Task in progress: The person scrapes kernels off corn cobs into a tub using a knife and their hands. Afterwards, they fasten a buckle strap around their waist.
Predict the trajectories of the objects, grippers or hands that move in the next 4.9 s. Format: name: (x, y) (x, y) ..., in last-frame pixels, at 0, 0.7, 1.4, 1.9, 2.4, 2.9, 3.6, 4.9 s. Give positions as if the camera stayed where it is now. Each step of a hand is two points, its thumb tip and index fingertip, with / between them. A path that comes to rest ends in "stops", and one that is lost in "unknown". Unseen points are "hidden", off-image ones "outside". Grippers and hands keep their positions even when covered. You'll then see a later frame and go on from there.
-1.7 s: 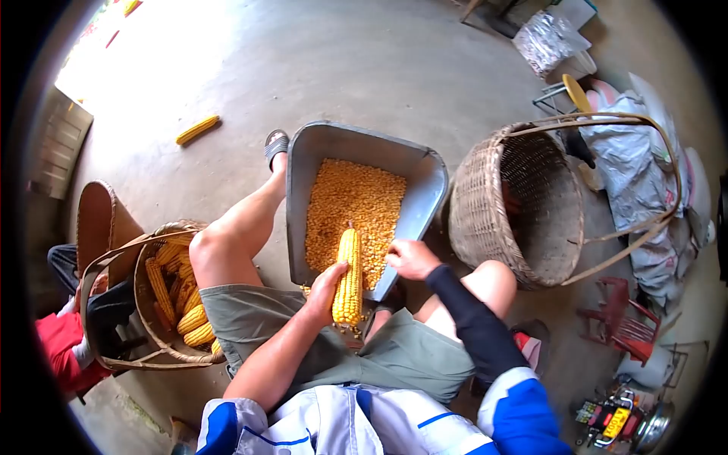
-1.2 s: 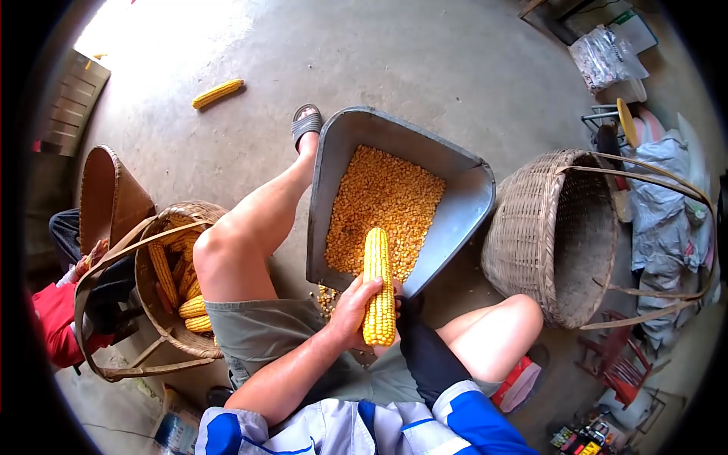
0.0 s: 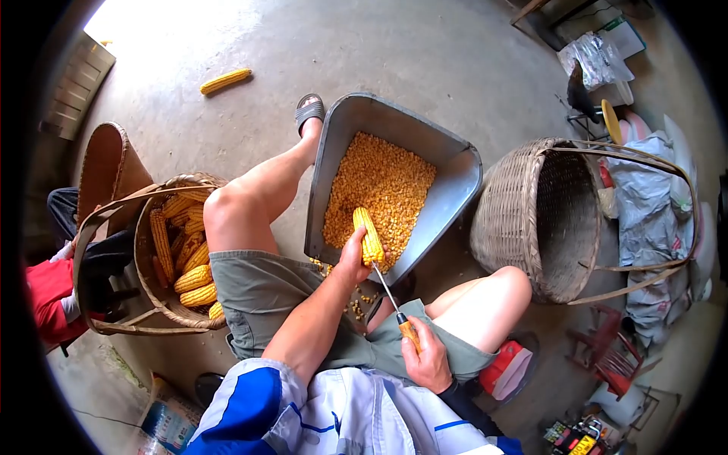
wooden-handled scraping knife: (395, 305) (395, 304) (388, 302) (398, 299) (394, 301) (384, 294) (383, 283) (387, 239)
left hand: (361, 225)/(377, 232) (357, 224)/(376, 230) (358, 227)/(369, 233) (359, 230)/(365, 234) (356, 228)/(367, 235) (356, 229)/(367, 236) (358, 231)/(364, 234) (359, 230)/(352, 233)
right hand: (406, 341)/(413, 319) (405, 337)/(411, 315) (391, 335)/(397, 314) (415, 313)/(405, 302) (405, 324)/(406, 309) (388, 323)/(392, 305) (388, 299)/(391, 288) (393, 237)/(387, 239)

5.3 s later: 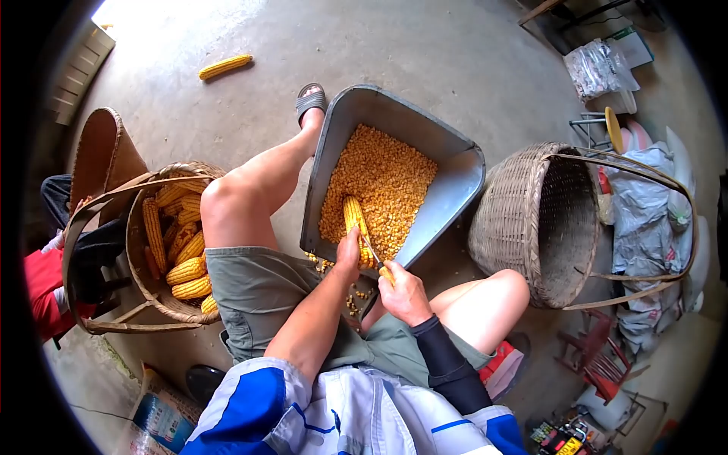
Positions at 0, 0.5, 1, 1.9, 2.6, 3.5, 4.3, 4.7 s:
wooden-handled scraping knife: (378, 260) (366, 244) (362, 216) (378, 258) (362, 241) (368, 253) (374, 250) (365, 218)
right hand: (383, 276)/(387, 263) (364, 253)/(370, 247) (359, 222)/(367, 224) (386, 272)/(386, 261) (358, 261)/(365, 256) (363, 274)/(372, 267) (378, 269)/(382, 261) (358, 228)/(367, 232)

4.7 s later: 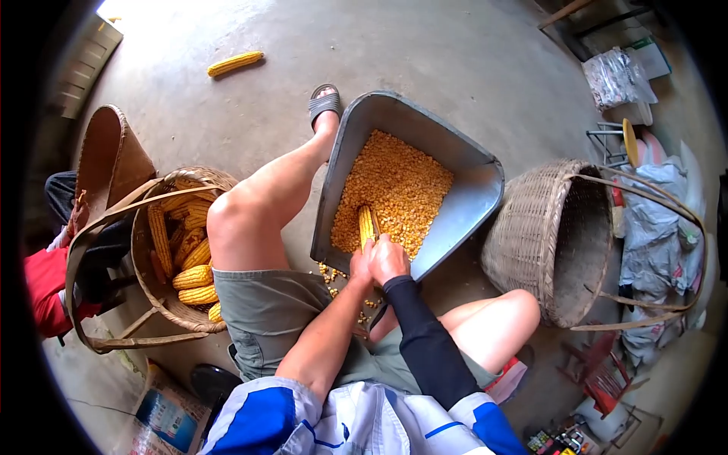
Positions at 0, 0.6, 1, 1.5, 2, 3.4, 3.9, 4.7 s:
yellow corn cob: (369, 233) (376, 241) (408, 231) (382, 261) (377, 241) (371, 233) (379, 237) (383, 260)
wooden-handled scraping knife: (379, 232) (408, 229) (408, 233) (408, 241) (408, 241) (408, 241) (408, 241) (409, 232)
left hand: (368, 239)/(373, 249) (371, 239)/(382, 248) (407, 272)/(393, 245) (373, 240)/(396, 249) (372, 231)/(387, 234) (362, 225)/(378, 224) (369, 227)/(391, 230) (385, 251)/(391, 258)
right hand: (371, 243)/(381, 246) (417, 251)/(426, 242) (394, 250)/(410, 234) (399, 269)/(391, 248) (396, 253)/(405, 256) (481, 299)/(472, 310) (563, 281)/(573, 271) (406, 254)/(410, 252)

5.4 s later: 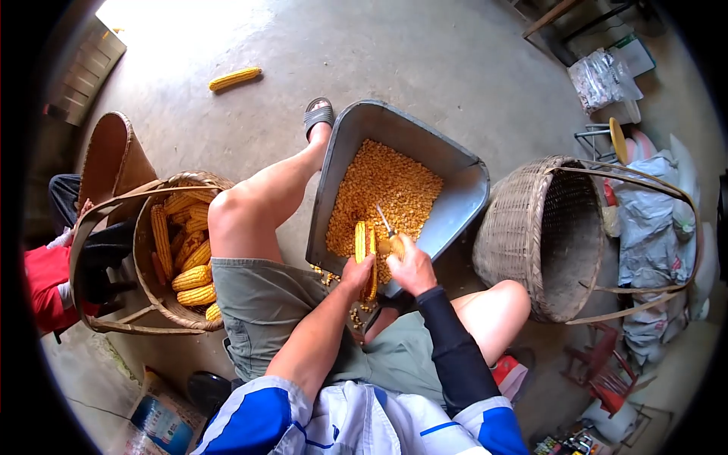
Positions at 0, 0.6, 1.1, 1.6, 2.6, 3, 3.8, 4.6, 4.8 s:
yellow corn cob: (366, 258) (366, 249) (364, 255) (374, 251) (389, 281) (407, 252) (298, 196) (137, 338) (168, 340)
wooden-handled scraping knife: (390, 231) (377, 254) (374, 243) (405, 242) stops
left hand: (372, 256)/(369, 261) (378, 258)/(368, 257) (374, 257)/(364, 255) (385, 259)/(376, 251) (394, 297)/(399, 285) (378, 281)/(377, 270) (313, 283)/(297, 230) (130, 333)/(138, 333) (159, 335)/(166, 333)
right hand: (392, 254)/(400, 236) (373, 275)/(383, 258) (372, 252)/(378, 245) (402, 260)/(413, 255) (416, 240)/(414, 222) (451, 235)/(451, 220) (351, 287)/(345, 273) (343, 294)/(348, 285) (346, 298)/(350, 289)

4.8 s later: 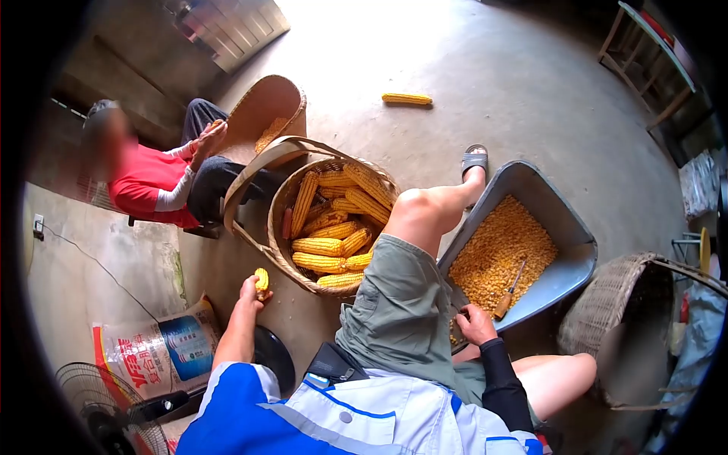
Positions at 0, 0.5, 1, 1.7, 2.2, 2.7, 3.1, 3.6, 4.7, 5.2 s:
yellow corn cob: (304, 204) (304, 204) (305, 195) (329, 227) (360, 216) (505, 271) (524, 288) (505, 295) (508, 302) (506, 293)
left hand: (256, 275)/(263, 278) (319, 303)/(318, 302) (318, 198)/(305, 193) (343, 228)/(334, 211) (375, 234)/(366, 208) (496, 318)/(519, 301) (495, 343)/(500, 303) (495, 315)/(499, 311) (486, 326)/(494, 303) (479, 321)/(480, 302)
right hand: (457, 315)/(462, 310) (455, 314)/(460, 310) (461, 319)/(464, 317) (455, 314)/(459, 311) (462, 302)/(466, 297) (538, 281)/(509, 268) (544, 284)/(539, 273) (560, 279)/(548, 269) (543, 279)/(546, 301) (488, 326)/(486, 332)

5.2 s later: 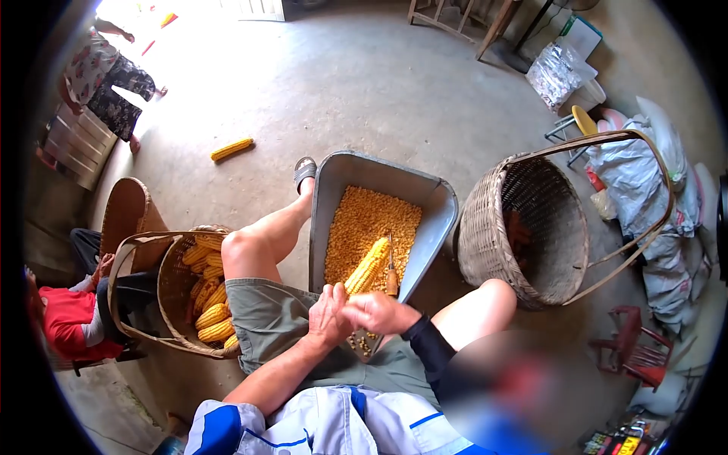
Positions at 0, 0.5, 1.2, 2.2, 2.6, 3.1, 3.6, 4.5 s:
yellow corn cob: (363, 274) (326, 253) (186, 291) (183, 301) (198, 304) hidden hidden hidden
left hand: (354, 311)/(342, 294) (323, 289)/(318, 280) (199, 323)/(192, 312) (190, 329)/(192, 319) (217, 327)/(204, 323) (248, 337)/(243, 319) (304, 390)/(305, 378) (417, 392)/(424, 380)
right hand: (346, 312)/(352, 318) (545, 232)/(540, 231) (523, 265)/(521, 264) (215, 349)/(222, 347) (372, 232)/(366, 223) (391, 322)/(388, 308) (430, 418)/(433, 415) (448, 437)/(442, 430)

